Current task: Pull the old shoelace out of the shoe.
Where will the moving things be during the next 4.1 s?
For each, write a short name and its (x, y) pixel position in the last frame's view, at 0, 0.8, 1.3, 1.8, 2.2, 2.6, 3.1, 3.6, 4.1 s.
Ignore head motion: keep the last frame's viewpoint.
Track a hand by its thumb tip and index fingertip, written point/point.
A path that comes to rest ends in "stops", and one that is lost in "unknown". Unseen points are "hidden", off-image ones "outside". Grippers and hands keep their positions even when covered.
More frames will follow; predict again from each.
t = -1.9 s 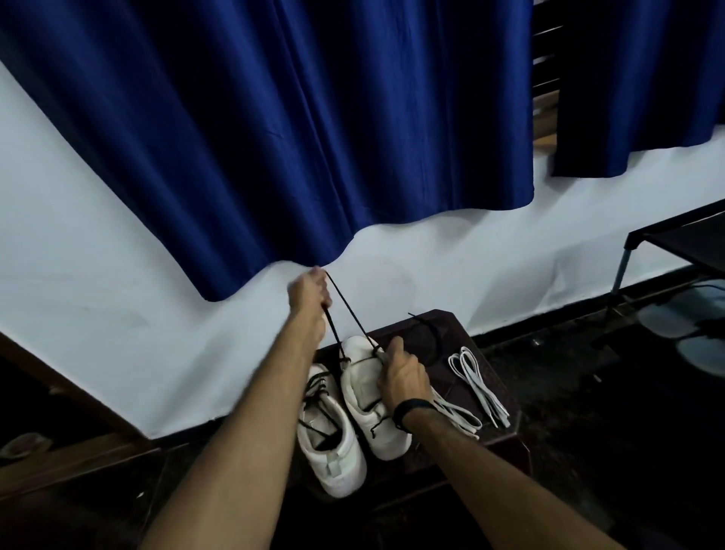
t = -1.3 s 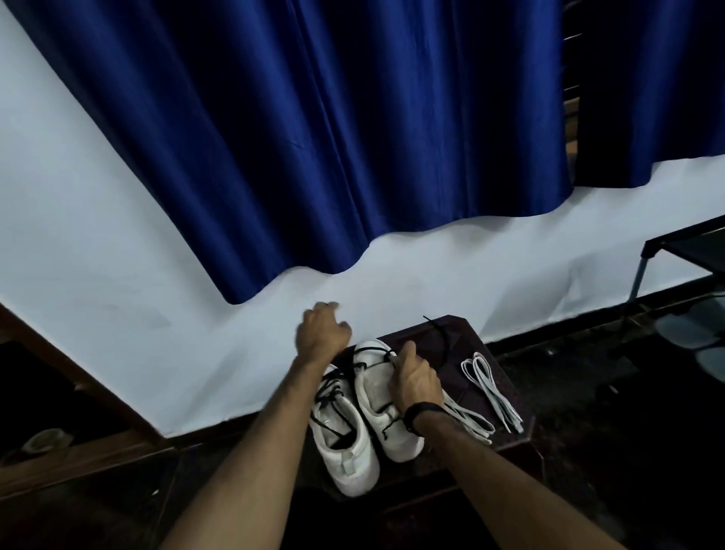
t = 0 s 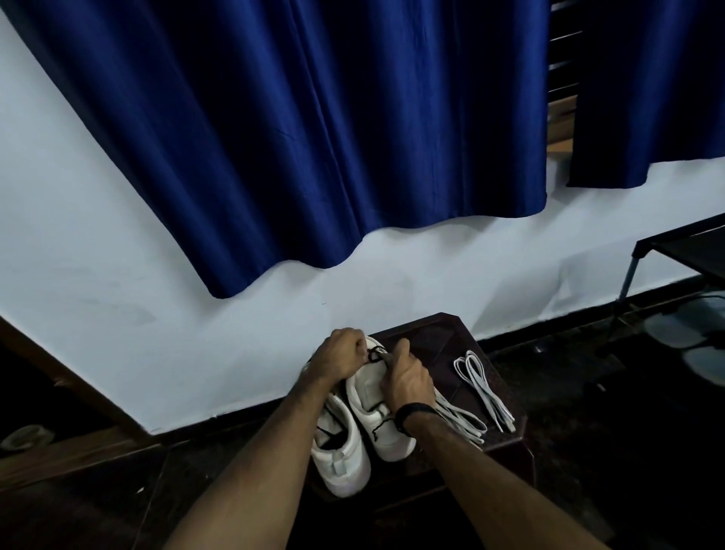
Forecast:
black shoelace: (373, 355) (370, 355) (323, 291) (355, 361) (372, 314) (390, 319) (368, 355) (363, 345) (356, 351)
left hand: (359, 349)/(363, 355) (375, 359)/(362, 358) (323, 300)/(325, 305) (349, 361)/(346, 364) (353, 382)/(350, 358) (359, 363)/(365, 358) (356, 369)/(358, 367) (354, 371)/(356, 368) (354, 375)/(356, 379)
right hand: (391, 356)/(397, 354) (388, 357)/(397, 351) (392, 364)/(396, 356) (361, 356)/(364, 364) (390, 278)/(389, 283) (390, 295)/(391, 289) (373, 350)/(373, 345) (380, 332)/(377, 322) (345, 348)/(356, 345)

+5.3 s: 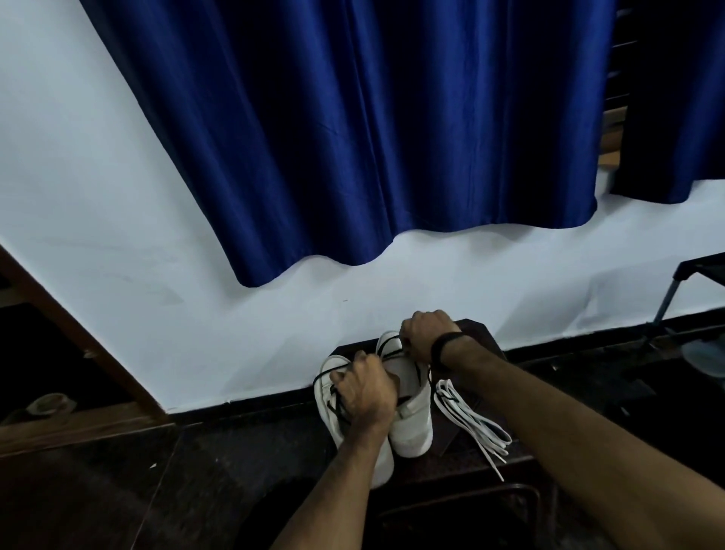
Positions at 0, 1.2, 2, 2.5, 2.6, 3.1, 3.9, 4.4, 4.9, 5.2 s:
black shoelace: (393, 349) (417, 310) (403, 327) (391, 334) (399, 295) (355, 258) (233, 438) (277, 531) hidden hidden
left hand: (378, 370)/(378, 370) (380, 374)/(381, 371) (377, 372)/(379, 370) (376, 372)/(378, 375) (377, 372)/(379, 376) (401, 284)/(369, 262) (225, 423)/(238, 428) (266, 488)/(270, 517) (267, 452)/(285, 469) (286, 384)/(302, 403)
right hand: (404, 341)/(403, 331) (423, 264)/(424, 274) (398, 336)/(394, 320) (393, 332)/(390, 324) (403, 297)/(405, 292) (329, 228)/(338, 230) (210, 475)/(206, 442) (286, 513)/(286, 508) (263, 459)/(274, 451) (286, 388)/(286, 378)

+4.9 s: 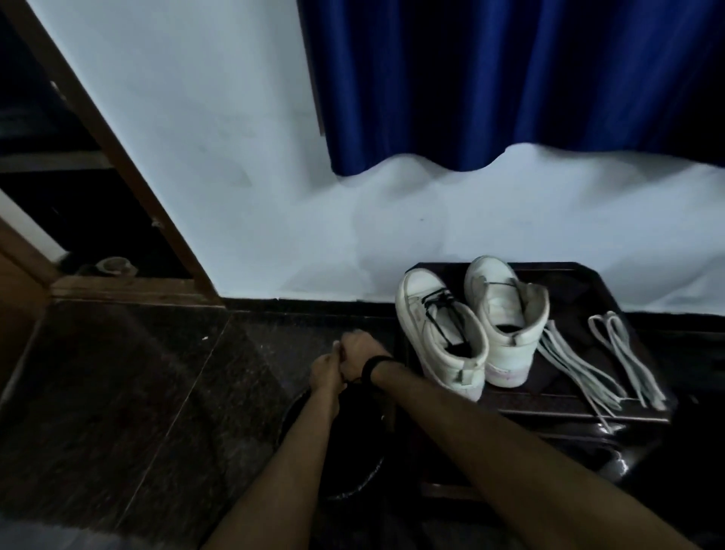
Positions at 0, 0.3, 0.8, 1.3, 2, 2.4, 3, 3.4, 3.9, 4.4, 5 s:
black shoelace: (438, 304) (443, 306) (450, 309) (455, 310) (453, 305) (465, 320) (457, 322) (456, 328) (453, 297) (427, 261) (460, 298)
left hand: (336, 348)/(353, 367) (381, 284)/(395, 307) (445, 318)/(441, 310) (453, 343)/(452, 326) (383, 297)/(358, 297) (454, 296)/(449, 306) (450, 304)/(449, 304) (448, 297)/(449, 296) (445, 281)/(443, 289) (398, 232)/(403, 244) (452, 298)/(442, 301)
right hand: (338, 353)/(345, 348) (385, 286)/(382, 276) (466, 302)/(459, 294) (465, 307)/(459, 302) (507, 233)/(508, 240) (505, 305)/(475, 295) (475, 301)/(468, 300) (476, 295)/(474, 295) (475, 293)/(472, 299) (481, 301)/(472, 299) (479, 300)/(477, 304)

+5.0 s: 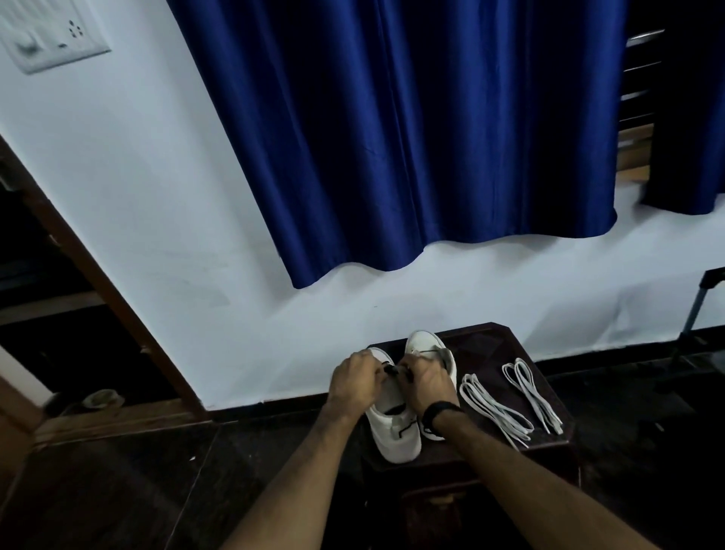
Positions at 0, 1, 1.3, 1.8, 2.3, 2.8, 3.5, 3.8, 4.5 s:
black shoelace: (389, 370) (381, 366) (373, 367) (397, 347) (377, 378) (417, 342) (390, 368) (381, 368) (344, 364)
left hand: (382, 370)/(376, 374) (375, 406)/(369, 391) (375, 399)/(372, 393) (378, 406)/(367, 387) (376, 404)/(370, 390) (376, 407)/(374, 381) (377, 376)/(383, 371) (378, 347)/(378, 359) (299, 356)/(307, 363)
right hand: (400, 368)/(401, 372) (410, 343)/(407, 343) (382, 374)/(368, 366) (431, 316)/(426, 313) (382, 387)/(377, 379) (423, 327)/(433, 301) (400, 368)/(410, 374) (400, 375)/(414, 378) (401, 371)/(416, 377)

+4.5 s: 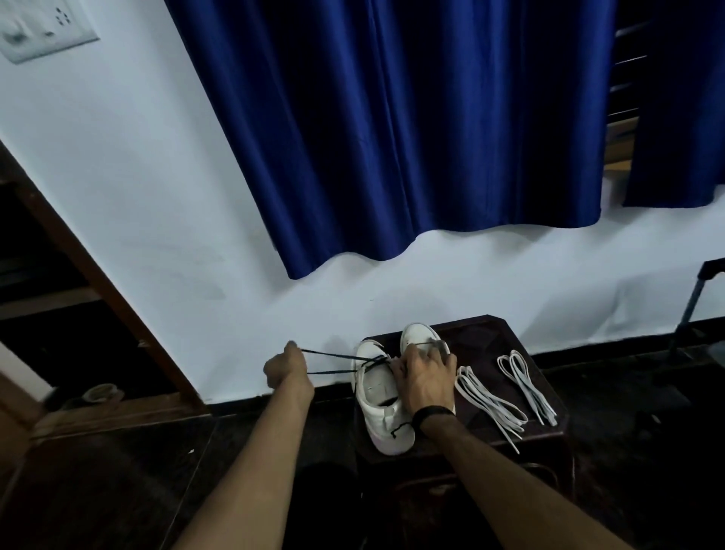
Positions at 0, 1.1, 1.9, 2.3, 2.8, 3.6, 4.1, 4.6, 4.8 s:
black shoelace: (338, 356) (383, 360) (370, 366) (376, 354) (370, 368) (368, 371) (412, 343) (384, 358) (385, 360)
left hand: (293, 348)/(300, 356) (381, 359)/(374, 366) (367, 381)/(365, 370) (361, 383)/(362, 370) (362, 381)/(364, 375) (364, 383)/(363, 377) (367, 391)/(363, 365) (370, 360)/(374, 366) (379, 365)/(380, 368)
right hand: (395, 364)/(410, 370) (397, 360)/(411, 366) (386, 378)/(390, 373) (397, 332)/(399, 333) (367, 368)/(377, 368) (370, 377)/(375, 373) (441, 302)/(449, 292) (395, 355)/(404, 350) (397, 357)/(403, 351)

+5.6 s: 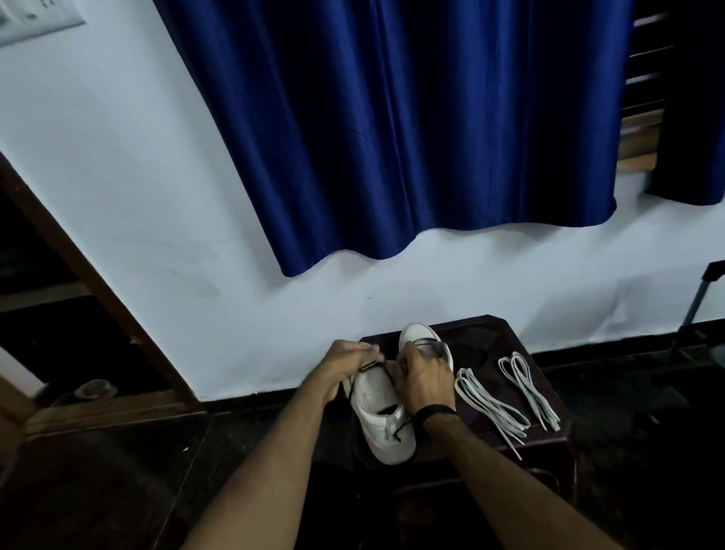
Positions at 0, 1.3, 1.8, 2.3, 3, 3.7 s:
black shoelace: (369, 365) (352, 334) (381, 362) (354, 367) (364, 373) (378, 356)
left hand: (376, 348)/(379, 356) (321, 321)/(325, 314) (379, 367)/(380, 364) (289, 331)/(283, 331) (358, 380)/(359, 370) (358, 381)/(358, 370)
right hand: (391, 367)/(404, 367) (393, 363)/(405, 364) (394, 358)/(407, 358) (391, 367)/(407, 369) (365, 363)/(373, 355) (395, 318)/(398, 322)

